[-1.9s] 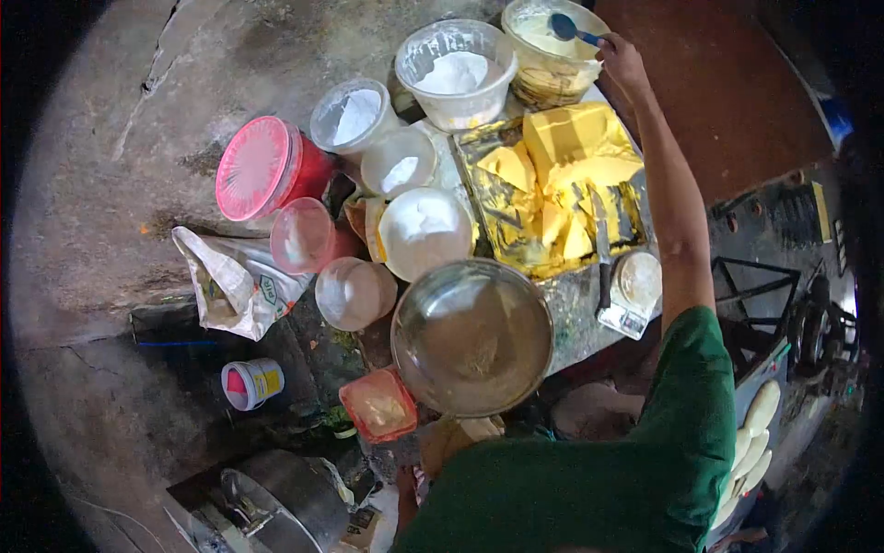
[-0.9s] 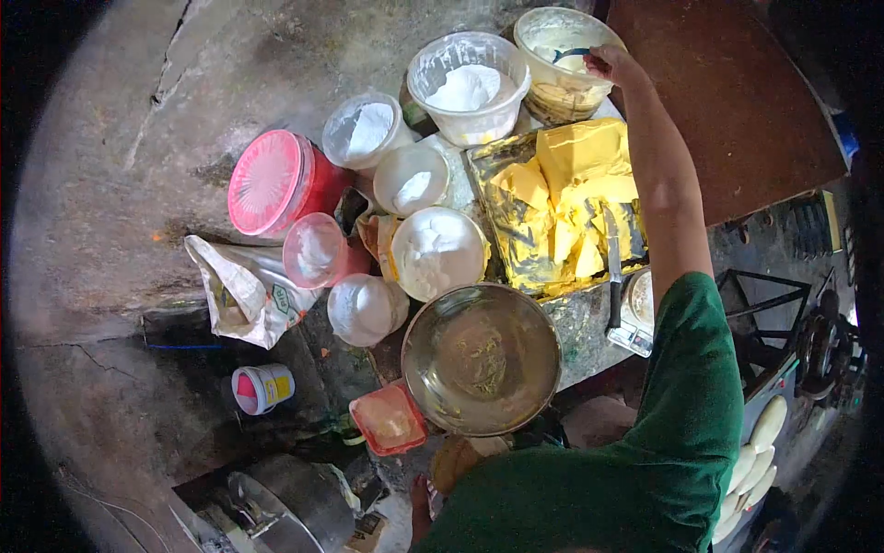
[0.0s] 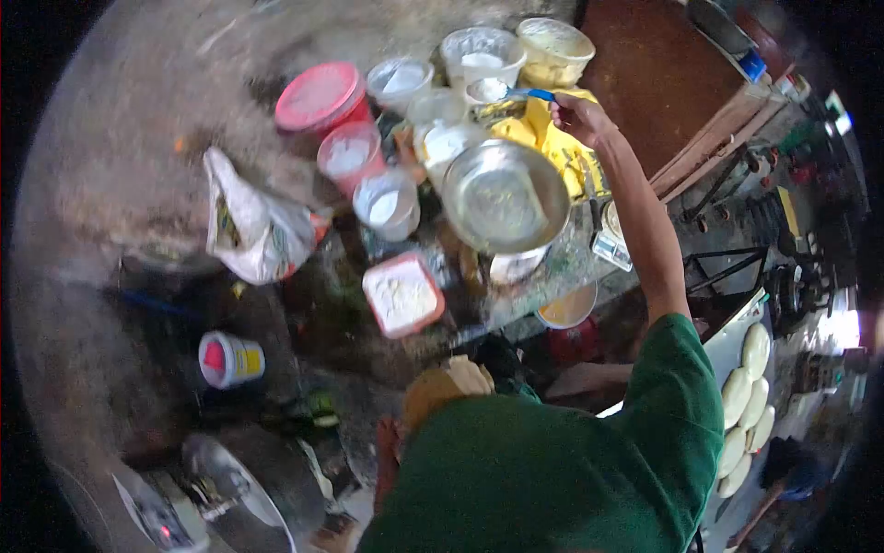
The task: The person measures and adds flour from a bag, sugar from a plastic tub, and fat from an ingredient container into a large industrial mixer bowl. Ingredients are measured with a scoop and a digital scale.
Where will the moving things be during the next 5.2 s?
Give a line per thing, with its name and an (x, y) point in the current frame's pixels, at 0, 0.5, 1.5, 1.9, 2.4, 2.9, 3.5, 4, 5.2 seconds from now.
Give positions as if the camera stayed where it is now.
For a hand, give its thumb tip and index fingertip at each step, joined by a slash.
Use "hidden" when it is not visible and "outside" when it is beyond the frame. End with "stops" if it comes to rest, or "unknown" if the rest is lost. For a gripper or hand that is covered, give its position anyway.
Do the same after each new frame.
blue plastic scoop: (503, 93) (404, 311) (421, 316) (426, 312) (398, 221) (368, 214) hidden hidden hidden
square red plastic container: (403, 294) (403, 294) (403, 294) (403, 294) (404, 293) (401, 295) (308, 423) (244, 492) (221, 499)
left hand: (386, 413)/(392, 413) (372, 450)/(376, 448) (376, 443)/(378, 438) (362, 398)/(365, 393) (375, 310)/(378, 304) (370, 304)/(376, 304) (291, 453)/(294, 445) outside outside
right hand: (558, 95)/(552, 100) (456, 307)/(449, 307) (462, 330)/(459, 319) (481, 331)/(471, 325) (438, 241)/(432, 249) (424, 229)/(416, 231) (299, 423)/(302, 422) (236, 492)/(238, 486) (228, 502)/(214, 498)

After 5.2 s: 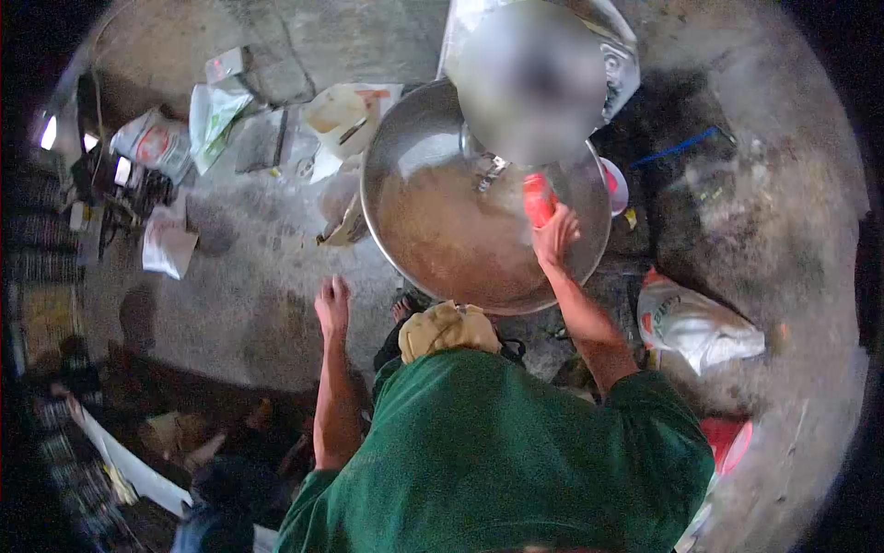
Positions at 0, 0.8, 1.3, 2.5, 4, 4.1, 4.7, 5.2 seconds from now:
square red plastic container: (539, 200) (590, 326) (631, 328) (603, 351) (637, 506) (636, 505) (640, 507) (640, 515)
left hand: (337, 278)/(341, 288) (566, 86)/(573, 78) (618, 115)/(634, 109) (440, 341)/(428, 319) (529, 419)/(529, 409) (515, 414)/(513, 409) (484, 393)/(487, 388) (437, 388)/(437, 384)
right hand: (538, 219)/(557, 206) (594, 340)/(587, 323) (630, 342)/(624, 325) (600, 355)/(596, 343) (632, 504)/(634, 504) (631, 503)/(634, 502) (646, 510)/(647, 520) (599, 430)/(596, 424)

